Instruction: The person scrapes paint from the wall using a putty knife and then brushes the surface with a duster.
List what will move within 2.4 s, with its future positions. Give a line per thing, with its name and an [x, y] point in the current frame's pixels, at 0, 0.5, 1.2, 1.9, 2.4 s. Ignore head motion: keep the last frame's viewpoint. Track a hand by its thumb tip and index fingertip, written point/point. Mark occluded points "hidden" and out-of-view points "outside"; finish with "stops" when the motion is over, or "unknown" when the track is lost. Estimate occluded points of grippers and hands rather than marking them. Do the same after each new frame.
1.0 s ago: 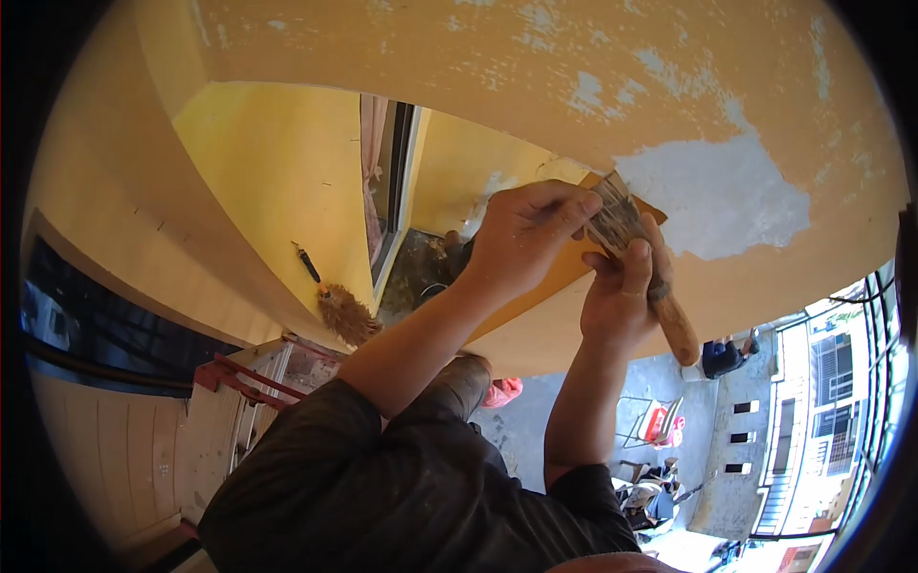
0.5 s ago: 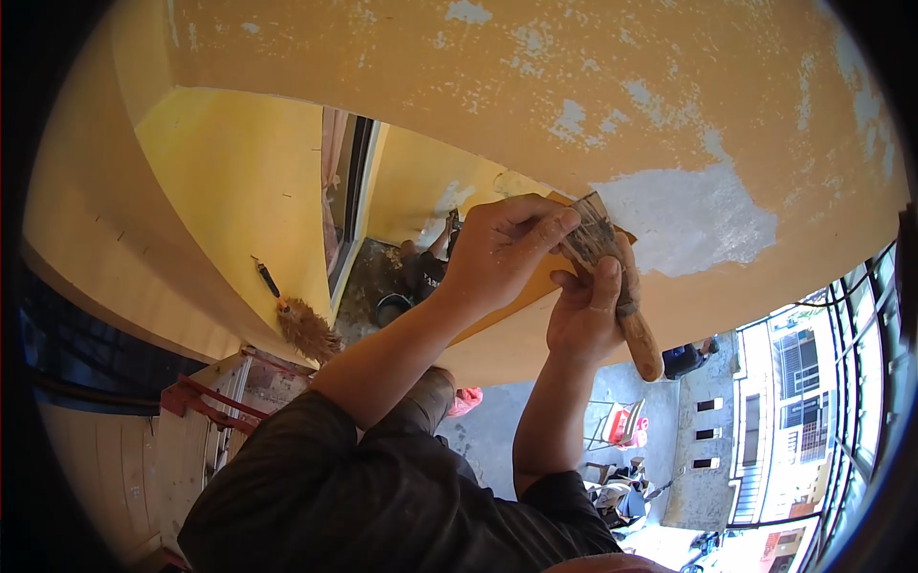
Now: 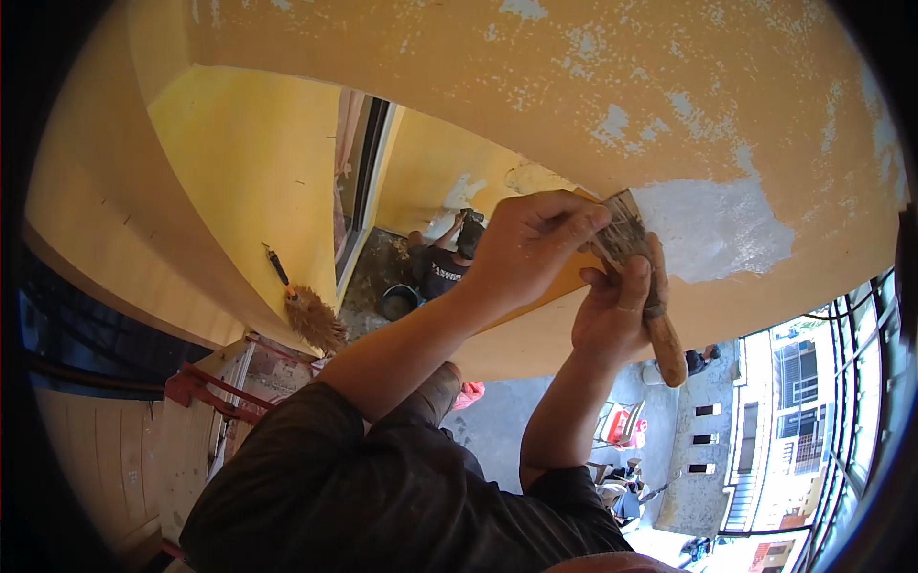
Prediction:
left hand: [599, 218]/[600, 223] [600, 226]/[599, 232] [601, 222]/[600, 231] [602, 231]/[604, 236] [585, 205]/[590, 211]
right hand: [643, 260]/[645, 227] [637, 269]/[637, 239] [639, 265]/[636, 234] [647, 274]/[642, 242] [626, 256]/[619, 220]

